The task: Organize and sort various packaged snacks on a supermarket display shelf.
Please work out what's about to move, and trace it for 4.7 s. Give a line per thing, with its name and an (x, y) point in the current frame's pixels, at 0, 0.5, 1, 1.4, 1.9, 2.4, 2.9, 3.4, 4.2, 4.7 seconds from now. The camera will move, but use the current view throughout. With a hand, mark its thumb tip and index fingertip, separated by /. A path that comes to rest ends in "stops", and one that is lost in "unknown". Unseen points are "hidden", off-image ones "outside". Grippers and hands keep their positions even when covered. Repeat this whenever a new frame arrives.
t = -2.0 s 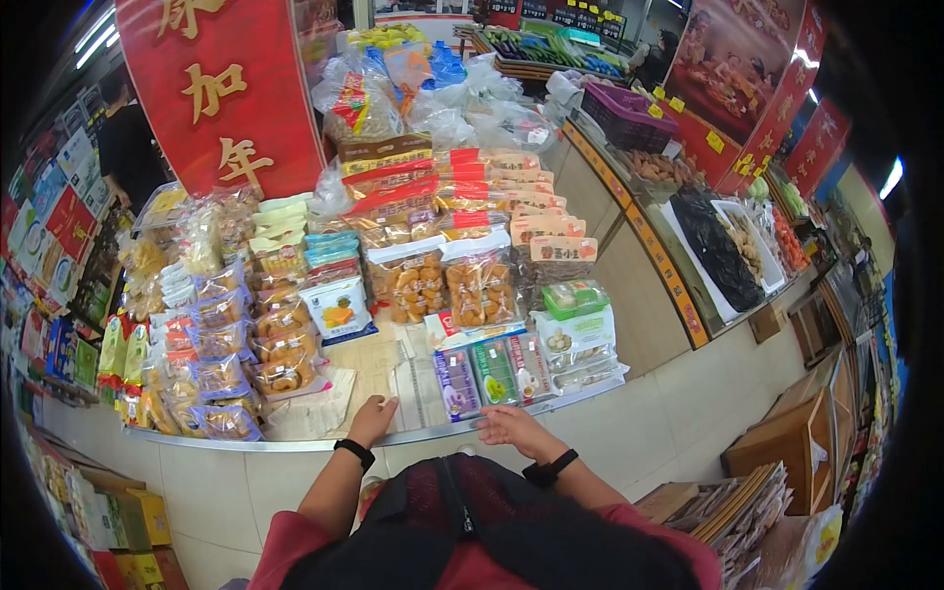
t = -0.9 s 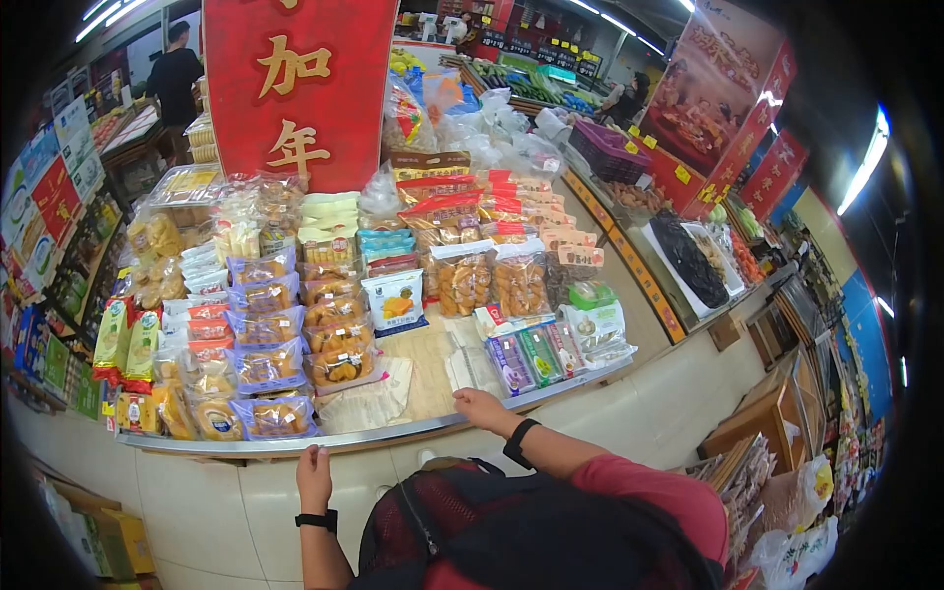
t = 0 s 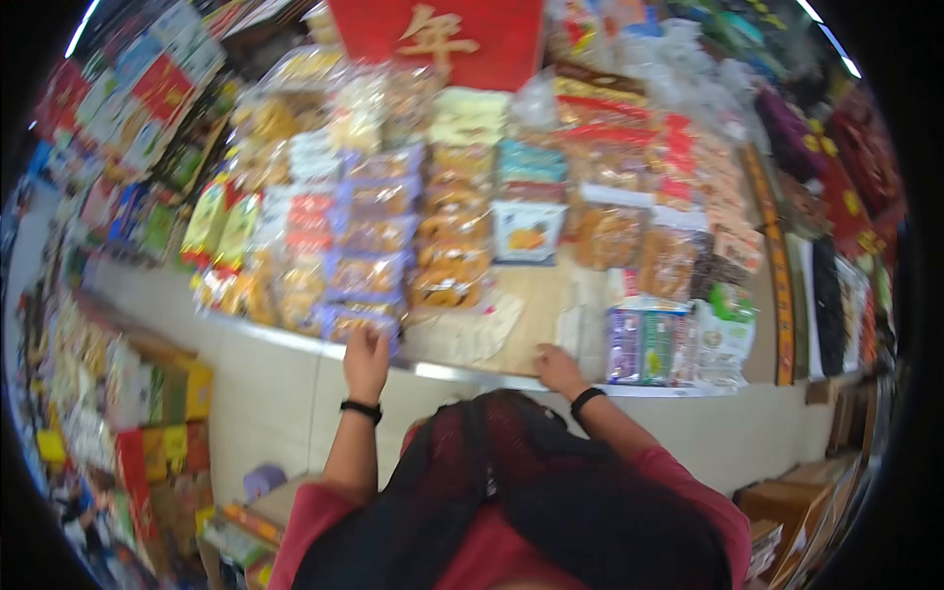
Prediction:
purple-edged pastry packet: (360, 324) (363, 329) (361, 331) (367, 333) (458, 340) (534, 352) (565, 327) (551, 320) (542, 323) (536, 324)
purple-edged pastry packet: (366, 276) (366, 276) (366, 276) (366, 276) (376, 274) (377, 256) (399, 256) (451, 285) (533, 316) (592, 322)
left hand: (382, 335)/(372, 331) (389, 333)/(360, 312) (374, 345)/(371, 308) (373, 346)/(371, 319) (362, 289)/(368, 243) (350, 289)/(356, 247) (382, 297)/(371, 239) (432, 316)/(425, 256) (435, 275)/(429, 224) (379, 252)/(377, 213)
right hand: (536, 357)/(538, 346) (518, 351)/(519, 339) (506, 351)/(507, 339) (419, 361)/(427, 322) (464, 360)/(480, 343) (537, 375)/(543, 369) (581, 331)/(590, 329) (575, 331)/(596, 325) (565, 336)/(569, 320) (613, 352)/(623, 347)

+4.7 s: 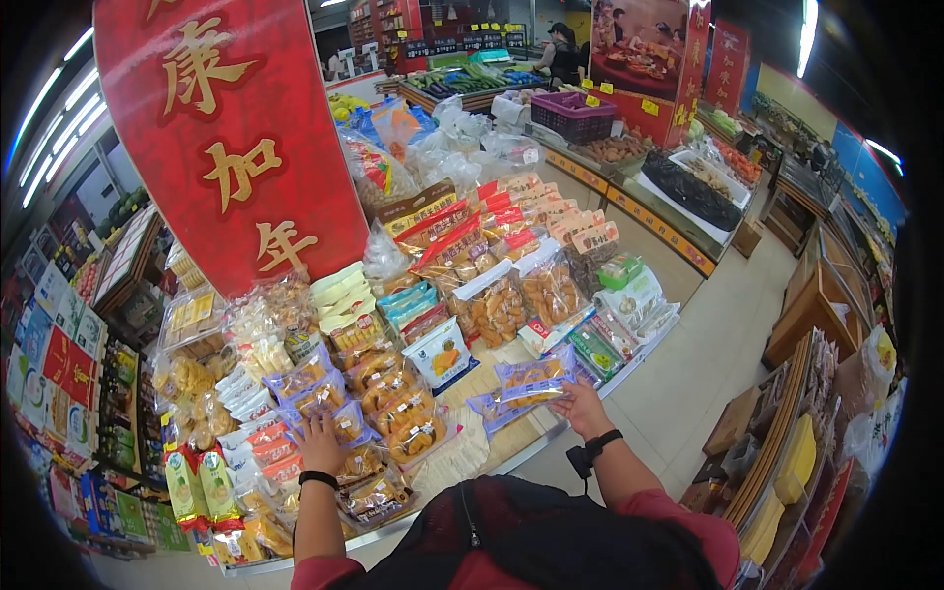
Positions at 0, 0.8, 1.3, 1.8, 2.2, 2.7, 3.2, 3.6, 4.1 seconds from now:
purple-edged pastry packet: (534, 376) (540, 384) (546, 377) (517, 385) (522, 385) (521, 390) (529, 394) stops
purple-edged pastry packet: (339, 429) (319, 412) (366, 423) (409, 420) (397, 428) (454, 420) (525, 424) (512, 439) (512, 439)
left hand: (346, 442)/(324, 413) (323, 433)/(308, 423) (351, 430)/(329, 411) (384, 413)/(394, 397) (376, 422)/(396, 407) (450, 410)/(435, 397) (523, 438)/(516, 409) (383, 421)/(363, 402) (319, 412)/(306, 385)
right hand: (564, 380)/(569, 371) (571, 387)/(572, 377) (580, 377)/(578, 370) (551, 375)/(543, 369) (554, 376)/(559, 363) (559, 397)/(566, 377) (538, 430)/(540, 398) (540, 432)/(543, 400) (557, 430)/(565, 398)

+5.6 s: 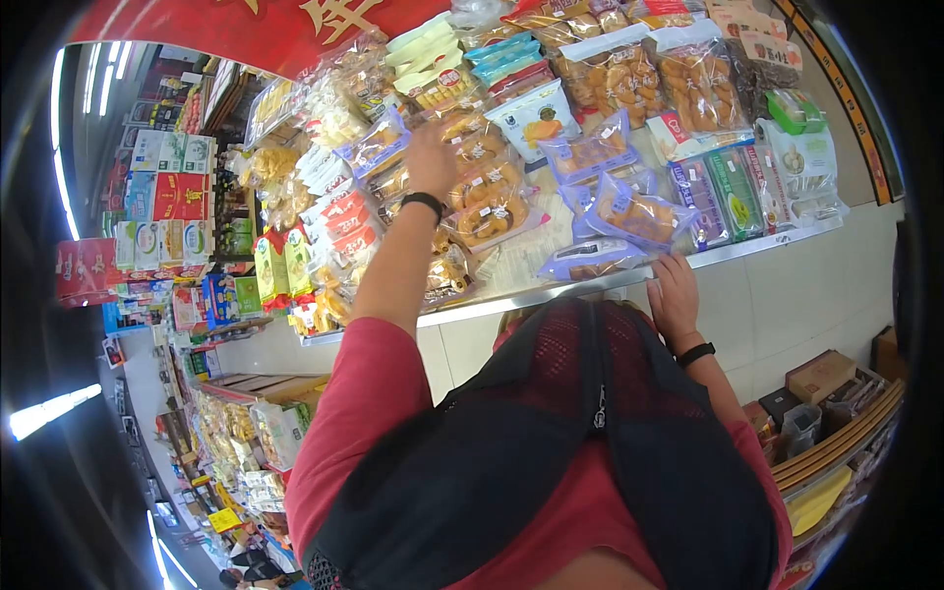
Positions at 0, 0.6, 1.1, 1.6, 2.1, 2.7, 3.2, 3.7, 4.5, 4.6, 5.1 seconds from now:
purple-edged pastry packet: (592, 261) (592, 261) (592, 261) (592, 261) (592, 261) (592, 261) (580, 262) (574, 259) (528, 241) (527, 241) (498, 242)
purple-edged pastry packet: (376, 146) (385, 139) (332, 152) (426, 264) (391, 244) (363, 152) (365, 148) (364, 148) (368, 145) (365, 146) (353, 154)
left hand: (451, 141)/(443, 121) (383, 155)/(375, 116) (336, 173)/(305, 142) (423, 293)/(417, 240) (394, 268)/(394, 207) (371, 158)/(358, 141) (375, 152)/(365, 127) (361, 156)/(353, 134) (384, 170)/(364, 132) (385, 168)/(362, 129) (394, 166)/(368, 132)
right hand: (652, 278)/(658, 260) (661, 295)/(683, 271) (603, 275)/(626, 243) (464, 278)/(479, 239) (445, 267)/(460, 224) (580, 269)/(595, 231) (584, 266)/(589, 242) (586, 260)/(588, 253) (544, 243)/(546, 234) (542, 242)/(544, 234) (516, 245)/(517, 233)

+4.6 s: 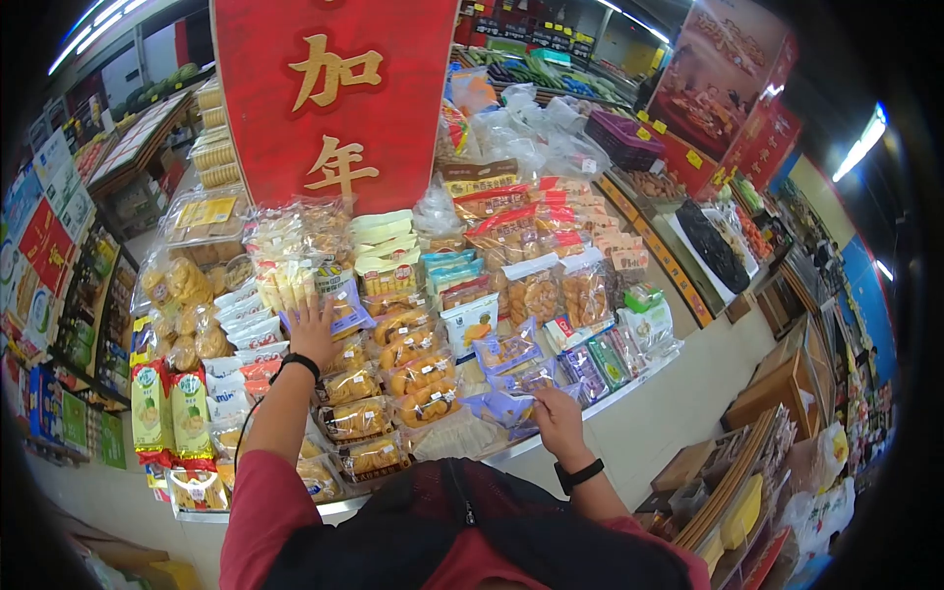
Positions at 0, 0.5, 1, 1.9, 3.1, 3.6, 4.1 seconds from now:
purple-edged pastry packet: (550, 390) (550, 390) (550, 390) (530, 414) (542, 412) (540, 412) (544, 402)
purple-edged pastry packet: (506, 409) (485, 411) (464, 427) (336, 348) (347, 339) stops
left hand: (338, 340)/(329, 293) (357, 341)/(341, 299) (458, 447)/(466, 398) (315, 351)/(311, 343) (321, 355)/(333, 332) (349, 333)/(339, 310) (346, 329)/(348, 311)
right hand: (539, 401)/(537, 396) (524, 405)/(522, 397) (490, 416)/(486, 407) (534, 403)/(542, 378) (559, 397)/(571, 389) (567, 395)/(568, 400) (579, 379)/(577, 387)

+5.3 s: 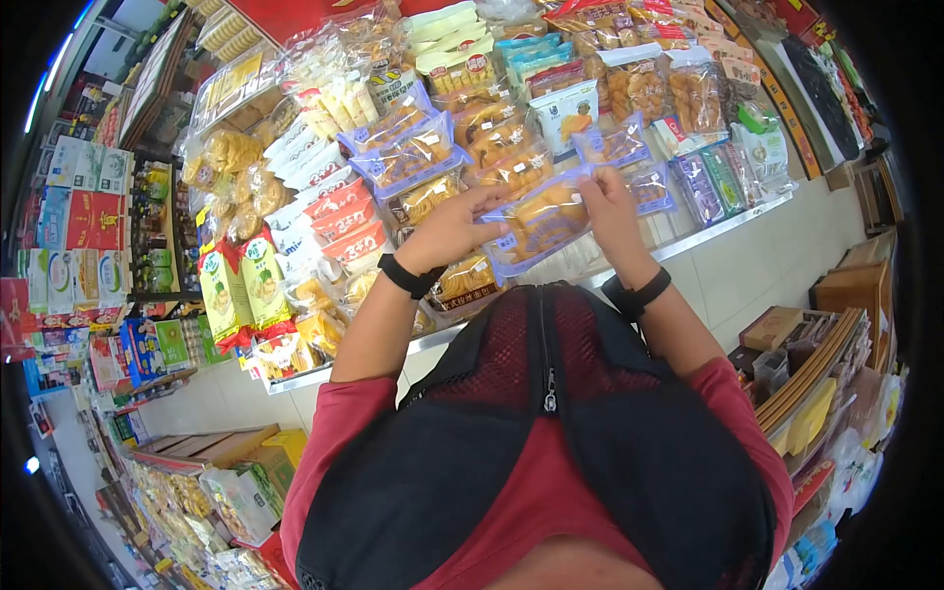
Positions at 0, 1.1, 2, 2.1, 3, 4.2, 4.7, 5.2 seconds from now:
purple-edged pastry packet: (646, 189) (646, 189) (646, 189) (642, 193) (641, 204) (460, 227) (467, 227) (453, 235)
purple-edged pastry packet: (543, 221) (427, 195) stops
left hand: (509, 228)/(507, 185) (396, 191)/(397, 176) (426, 206)/(412, 169) (429, 212)/(416, 176) (486, 276)/(468, 255) (445, 243)/(446, 197) (457, 247)/(466, 199) (468, 248)/(467, 197)
right hand: (582, 173)/(585, 183) (571, 196)/(559, 197) (665, 203)/(675, 193) (669, 198)/(680, 189) (659, 191)/(662, 191) (593, 213)/(584, 172) (649, 213)/(653, 188) (663, 223)/(661, 206)

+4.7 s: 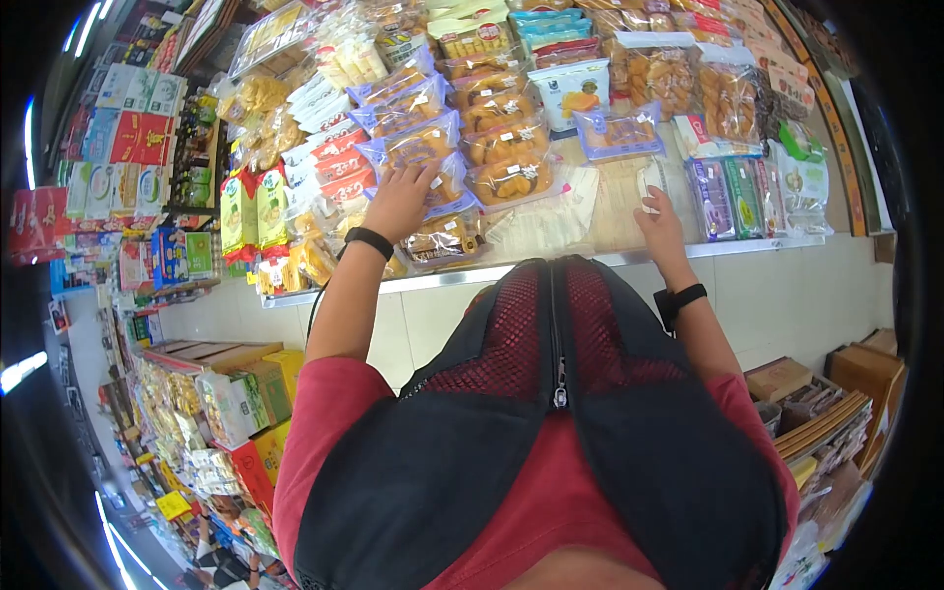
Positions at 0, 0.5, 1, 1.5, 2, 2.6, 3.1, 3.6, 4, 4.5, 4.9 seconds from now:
purple-edged pastry packet: (618, 133) (618, 133) (618, 133) (634, 134) (648, 143) (518, 173) (420, 245) (399, 248) (450, 253) (453, 246) (441, 250)
left hand: (424, 203)/(437, 159) (430, 205)/(434, 158) (582, 159)/(588, 117) (633, 139)/(627, 104) (644, 161)/(639, 118) (511, 212)/(488, 150) (399, 265)/(374, 222) (386, 273)/(378, 226) (431, 262)/(441, 229) (432, 259)/(435, 229) (498, 266)/(497, 230)
right hand: (636, 207)/(650, 184) (658, 224)/(661, 206) (654, 229)/(658, 226) (660, 235)/(662, 241) (654, 236)/(657, 239) (650, 233)/(653, 235) (649, 228)/(651, 231) (612, 230)/(616, 223) (613, 232)/(618, 228) (609, 235)/(615, 239) (607, 242)/(613, 245)

